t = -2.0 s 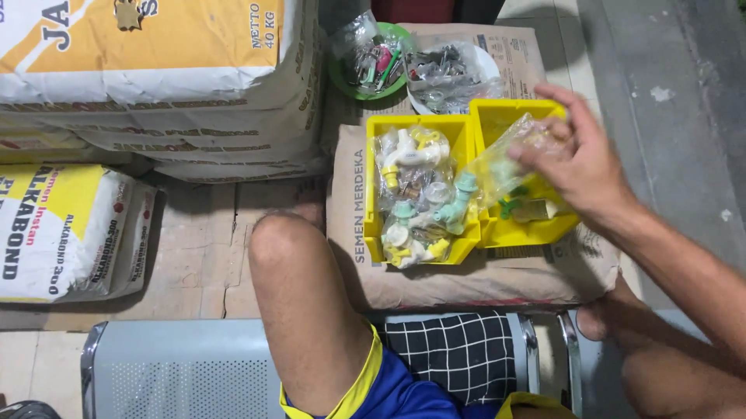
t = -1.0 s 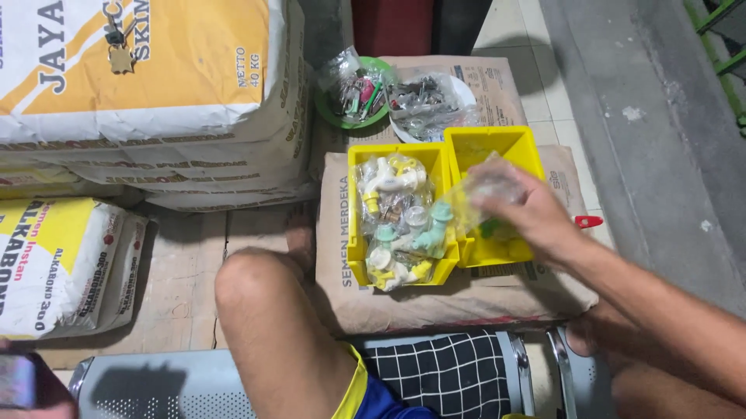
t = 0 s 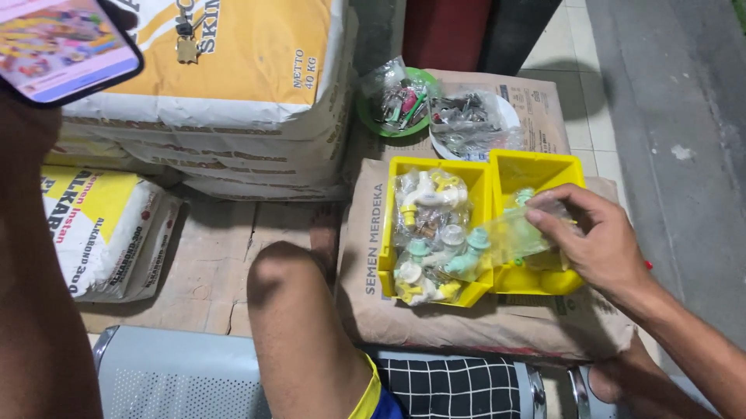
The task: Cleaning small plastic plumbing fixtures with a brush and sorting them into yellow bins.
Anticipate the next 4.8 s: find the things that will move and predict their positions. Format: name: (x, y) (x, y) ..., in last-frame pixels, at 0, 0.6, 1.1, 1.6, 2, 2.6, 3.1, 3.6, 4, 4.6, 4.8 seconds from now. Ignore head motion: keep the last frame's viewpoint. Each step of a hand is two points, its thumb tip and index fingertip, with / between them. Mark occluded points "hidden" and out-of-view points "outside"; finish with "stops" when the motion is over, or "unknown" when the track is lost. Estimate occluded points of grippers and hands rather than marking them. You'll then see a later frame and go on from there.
smartphone: (61, 47) (108, 45) (90, 13) (124, 44) (125, 46) hidden hidden (302, 69) stops
clear plastic bag with mint-green faucet: (495, 242) (499, 242) (496, 242) (500, 244) (501, 244) (509, 245) (512, 242) (530, 240) (528, 261) (517, 231) (517, 264)
left hand: (59, 63)/(49, 36) outside (79, 42)/outside (64, 33)/outside (62, 13)/outside unknown
right hand: (530, 225)/(528, 210) (527, 240)/(526, 227) (527, 235)/(524, 228) (531, 242)/(535, 208) (531, 246)/(530, 224) (560, 238)/(555, 217) (539, 251)/(546, 208) (580, 238)/(574, 228) (565, 252)/(554, 243) (654, 232)/(651, 160) (555, 243)/(555, 215)

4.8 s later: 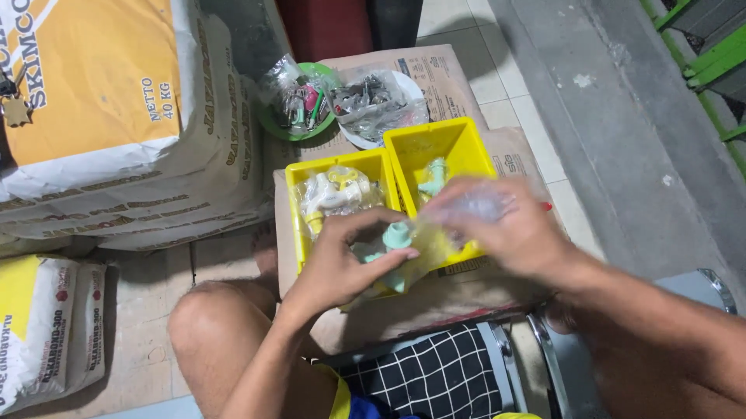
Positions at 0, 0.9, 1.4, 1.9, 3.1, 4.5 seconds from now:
clear plastic bag with mint-green faucet: (416, 242) (420, 252) (395, 206) (412, 214) (391, 248) (391, 248)
small green faucet handle: hidden hidden (441, 221) hidden (427, 220) (411, 203)
paintbrush with red-tipped cream handle: (545, 207) (545, 207) (545, 207) (545, 207) (492, 221) (541, 186)
left hand: (403, 253)/(405, 223) (411, 266)/(407, 236) (380, 226)/(371, 207) (405, 240)/(384, 215) (418, 235)/(421, 227) (404, 220)/(407, 219)
right hand: (443, 212)/(437, 184) (447, 240)/(433, 211) (446, 232)/(434, 215) (457, 227)/(441, 227) (522, 215)/(515, 180) (544, 201)/(541, 193)

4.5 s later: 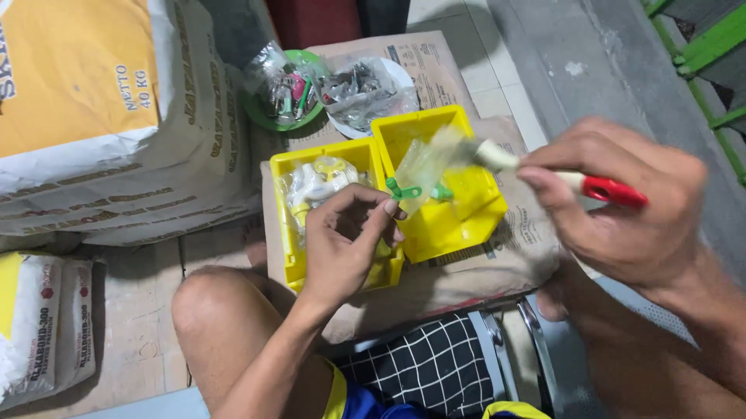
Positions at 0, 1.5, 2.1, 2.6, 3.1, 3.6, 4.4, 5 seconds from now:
small green faucet handle: (402, 191) (390, 200) (384, 195) (376, 189) (381, 184) (365, 190) (368, 189) (394, 197)
paintbrush with red-tipped cream handle: (530, 170) (504, 190) (505, 189) (502, 192) (518, 178) (468, 201) (472, 200) (509, 196)
left hand: (395, 209)/(398, 207) (399, 224)/(379, 202) (393, 221)/(372, 199) (388, 217)/(364, 174) (375, 200)/(376, 181) (378, 205)/(382, 159) (377, 197)/(382, 157) (395, 210)/(389, 180)
right hand: (534, 186)/(532, 178) (517, 204)/(510, 196) (516, 206)/(506, 198) (510, 209)/(506, 200) (518, 197)/(516, 183) (477, 223)/(470, 203) (481, 212)/(472, 204) (517, 222)/(511, 206)

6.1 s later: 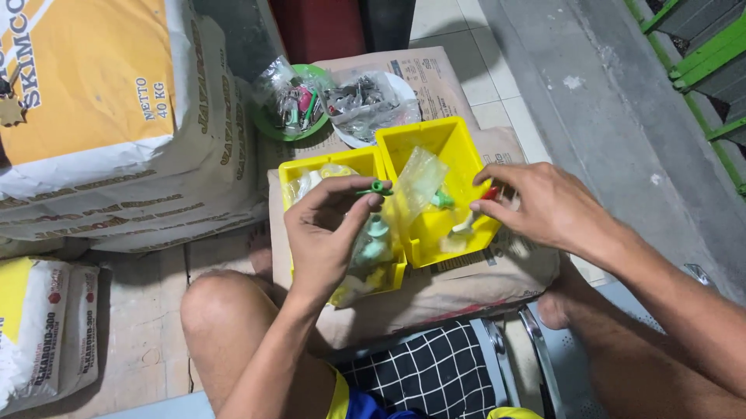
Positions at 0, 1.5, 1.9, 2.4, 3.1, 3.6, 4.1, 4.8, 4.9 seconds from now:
clear plastic bag with mint-green faucet: (396, 213) (416, 220) (418, 219) (499, 204) (469, 217) (443, 182) (435, 188) (461, 211) (472, 257)
small green faucet handle: (375, 190) (473, 192) (492, 210) (518, 235) (479, 245) (454, 223) (455, 230) (476, 283) (480, 291)
paintbrush with red-tipped cream handle: (471, 218) (461, 183) stops
left hand: (376, 202)/(374, 181) (395, 219)/(393, 210) (387, 221)/(379, 217) (456, 276)/(459, 232) (445, 266)/(442, 248) (430, 242)/(437, 228) (428, 243)/(433, 211) (438, 267)/(440, 241) (452, 291)/(455, 266)
right hand: (484, 203)/(484, 179) (502, 201)/(497, 187) (463, 270)/(457, 162) (525, 196)/(522, 179) (486, 195)/(450, 160) (466, 229)/(426, 195) (485, 204)/(477, 130) (454, 239)/(420, 197) (466, 212)/(443, 227)

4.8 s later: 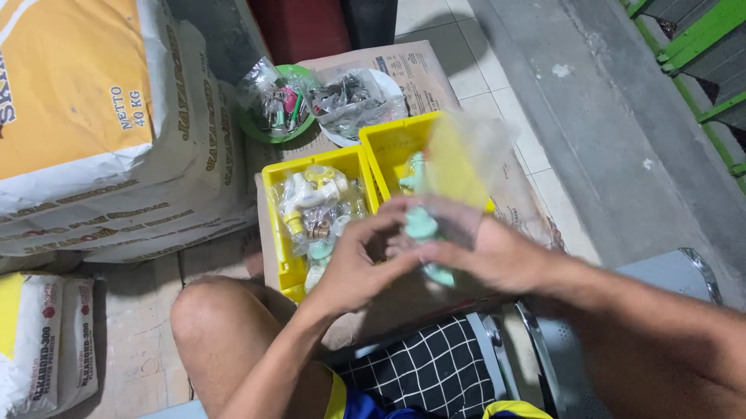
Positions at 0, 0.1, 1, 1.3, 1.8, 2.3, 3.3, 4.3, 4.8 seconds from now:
clear plastic bag with mint-green faucet: (443, 207) (455, 253) (442, 221) (466, 266) (447, 233) (425, 251) (408, 254) (419, 230) (429, 224)
small green faucet handle: (460, 278) (463, 287) (457, 263) (477, 295) (456, 268) (423, 284) hidden hidden hidden
left hand: (423, 264)/(424, 238) (438, 287)/(440, 263) (432, 265)/(439, 244) (449, 292)/(457, 270) (433, 270)/(438, 243) (409, 269)/(424, 232) (417, 252)/(423, 259) (393, 226)/(422, 201) (407, 243)/(420, 218)
right hand: (434, 236)/(400, 195) (444, 208)/(424, 224) (583, 100)/(506, 107) (459, 179)/(420, 205) (444, 219)/(432, 202) (452, 287)/(426, 214) (439, 228)/(421, 234) (429, 217)/(422, 212) (426, 231)/(418, 216)

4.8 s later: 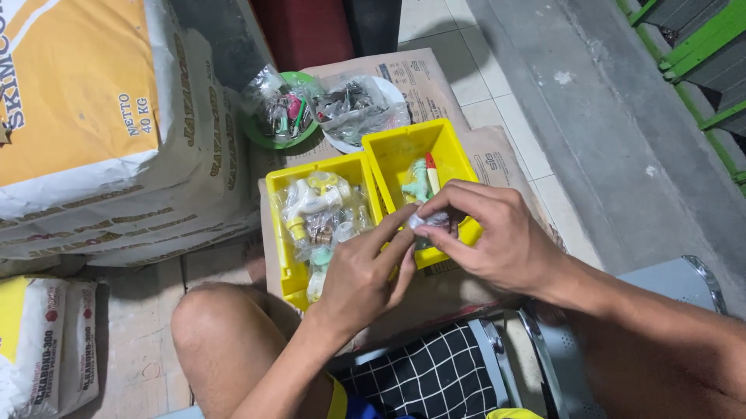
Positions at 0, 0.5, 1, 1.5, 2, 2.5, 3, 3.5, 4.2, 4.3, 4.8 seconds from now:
clear plastic bag with mint-green faucet: (429, 226) (427, 228) (420, 230) (425, 244) (412, 243) (400, 261) (417, 259) (418, 264) (414, 255) (425, 260) (414, 238)
left hand: (407, 244)/(420, 220) (405, 236)/(417, 226) (411, 232)/(413, 236) (417, 250)/(413, 258) (411, 247)/(406, 227) (402, 235)/(402, 246) (416, 251)/(411, 252) (420, 248)/(411, 248) (422, 249)/(396, 244) (430, 260)/(407, 262) (414, 230)/(395, 232)
right hand: (426, 232)/(418, 218) (422, 228)/(422, 223) (422, 231)/(420, 228) (434, 252)/(423, 244) (433, 246)/(423, 230) (416, 250)/(408, 236) (423, 234)/(411, 226) (424, 235)/(405, 232) (419, 239)/(414, 231) (421, 239)/(414, 235) (428, 227)/(417, 221)

